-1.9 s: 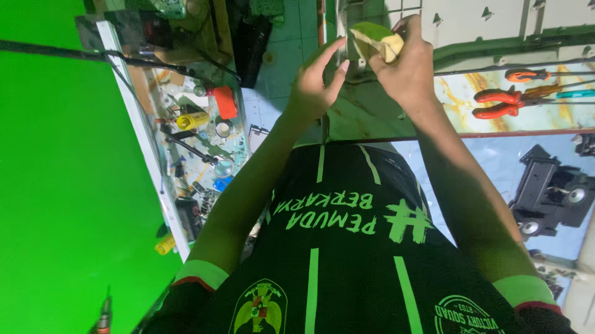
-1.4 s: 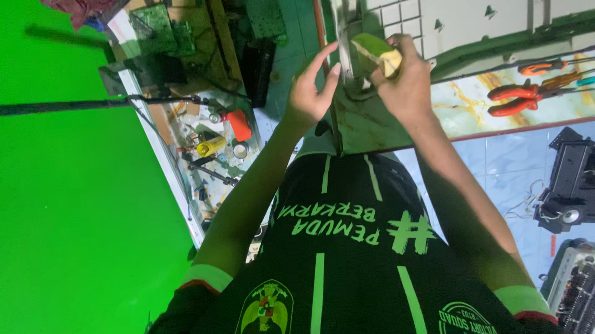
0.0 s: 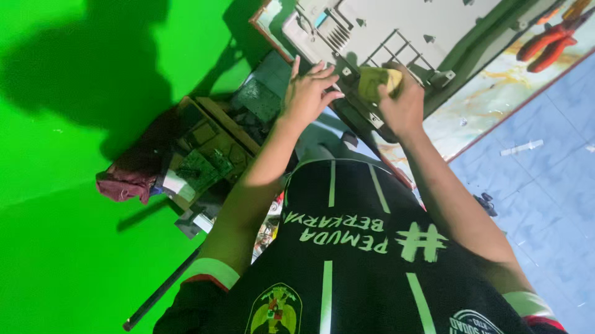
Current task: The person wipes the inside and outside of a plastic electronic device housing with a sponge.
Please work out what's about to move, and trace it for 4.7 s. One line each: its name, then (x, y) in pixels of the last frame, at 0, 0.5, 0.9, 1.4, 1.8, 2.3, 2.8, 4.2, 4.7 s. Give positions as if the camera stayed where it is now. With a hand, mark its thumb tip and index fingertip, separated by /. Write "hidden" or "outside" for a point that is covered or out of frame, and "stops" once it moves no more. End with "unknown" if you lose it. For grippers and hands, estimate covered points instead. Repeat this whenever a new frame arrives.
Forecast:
yellow and green sponge: (379, 83) (370, 78) (362, 65) (354, 62) (359, 66) (356, 68) (347, 49) (329, 56) (328, 50)
left hand: (341, 90)/(338, 74) (339, 93)/(334, 76) (322, 77)/(322, 66) (319, 68)/(339, 55) (319, 73)/(346, 54) (328, 77)/(348, 44) (321, 73)/(351, 23) (322, 76)/(331, 29) (317, 67)/(329, 27)
right hand: (383, 78)/(389, 60) (376, 77)/(380, 66) (363, 62)/(371, 61) (357, 60)/(362, 61) (361, 66)/(363, 64) (356, 71)/(364, 66) (345, 57)/(347, 48) (333, 59)/(341, 66) (331, 58)/(337, 55)

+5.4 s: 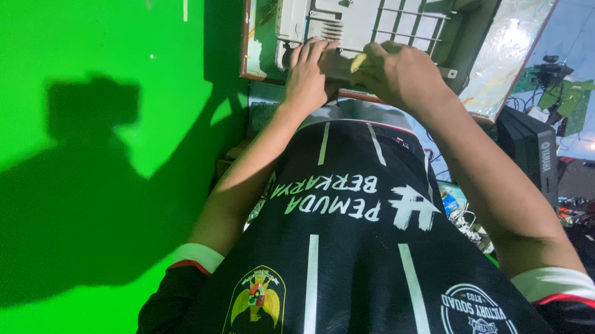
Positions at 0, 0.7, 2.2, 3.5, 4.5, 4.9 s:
yellow and green sponge: (360, 65) (358, 69) (360, 72) (333, 51) (322, 52) (282, 57)
left hand: (332, 79)/(336, 37) (349, 70)/(365, 49) (345, 68)/(351, 64) (280, 30)/outside (285, 28)/(290, 0) (285, 29)/(287, 5)
right hand: (360, 82)/(372, 51) (366, 90)/(367, 57) (380, 75)/(381, 69) (356, 71)/(355, 43) (338, 70)/(342, 61) (297, 67)/(288, 54)

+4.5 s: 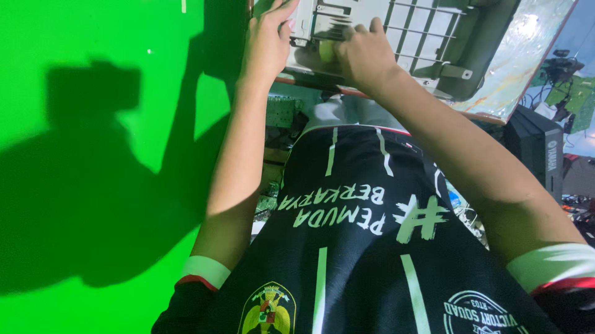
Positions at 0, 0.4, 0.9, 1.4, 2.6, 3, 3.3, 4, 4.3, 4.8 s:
yellow and green sponge: (328, 51) (287, 57) (288, 68) (292, 69) (294, 18) outside outside outside outside outside
left hand: (290, 26)/outside (290, 27)/(293, 1) (289, 25)/outside (289, 28)/outside outside outside outside outside outside outside
right hand: (346, 70)/(350, 60) (303, 68)/(293, 54) (304, 86)/(294, 56) (308, 90)/(291, 55) (310, 45)/(291, 18) (314, 20)/outside outside outside outside outside

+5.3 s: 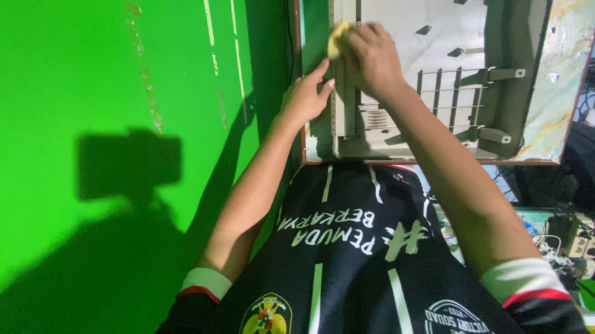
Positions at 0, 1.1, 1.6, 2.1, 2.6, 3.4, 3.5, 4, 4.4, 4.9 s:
yellow and green sponge: (338, 39) (342, 151) (371, 157) (438, 155) (444, 142) (419, 130) (423, 126) (453, 109) (442, 93) (439, 86)
left hand: (334, 80)/(330, 51) (335, 86)/(328, 55) (343, 98)/(327, 68) (398, 139)/(388, 106) (404, 144)/(395, 114) (405, 146)/(395, 113) (404, 149)/(394, 113) (406, 145)/(395, 110) stops
right hand: (347, 55)/(343, 40) (354, 156)/(346, 144) (380, 165)/(376, 149) (448, 154)/(442, 143) (448, 149)/(443, 141) (431, 137)/(424, 125) (433, 131)/(429, 123) (462, 111)/(457, 103) (442, 103)/(443, 84) (433, 101)/(432, 82)

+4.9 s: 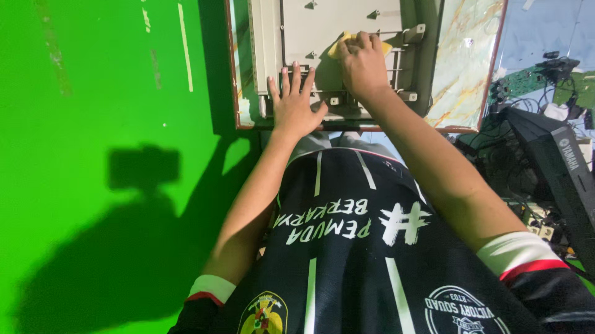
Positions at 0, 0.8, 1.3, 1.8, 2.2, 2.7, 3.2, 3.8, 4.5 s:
yellow and green sponge: (351, 45) (349, 45) (340, 72) (351, 65) (342, 86) (348, 89) (354, 82) (371, 67) (368, 65)
left hand: (325, 104)/(311, 68) (325, 107)/(311, 70) (322, 104)/(310, 71) (324, 101)/(311, 68) (324, 100)/(311, 68) (323, 101)/(310, 69) (325, 97)/(310, 69) (356, 97)/(345, 66) (353, 102)/(344, 78)
right hand: (348, 61)/(344, 40) (356, 59)/(358, 35) (350, 76)/(349, 62) (357, 77)/(353, 59) (352, 92)/(352, 81) (353, 93)/(356, 74) (365, 91)/(364, 80) (384, 73)/(384, 54) (377, 74)/(381, 60)

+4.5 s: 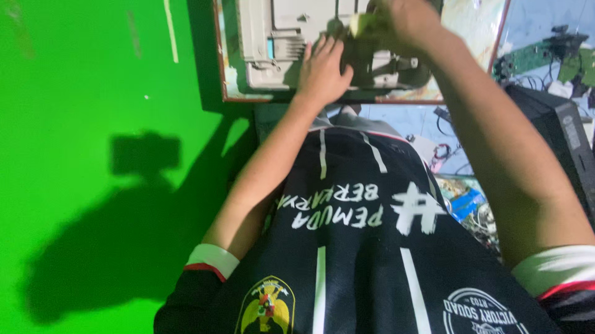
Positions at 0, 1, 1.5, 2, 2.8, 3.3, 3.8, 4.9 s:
yellow and green sponge: (365, 25) (370, 60) (372, 60) (376, 43) (376, 29) (373, 54) (381, 35) (379, 17)
left hand: (348, 68)/(338, 41) (350, 64)/(347, 44) (340, 69)/(348, 43) (340, 67)/(346, 32) (349, 63)/(345, 36) (350, 67)/(362, 32) (354, 66)/(358, 22) (351, 67)/(343, 16)
right hand: (375, 36)/(380, 19) (382, 72)/(374, 44) (385, 66)/(370, 51) (390, 54)/(384, 33) (401, 36)/(397, 18) (391, 53)/(388, 43) (385, 49)/(386, 29) (387, 40)/(390, 3)

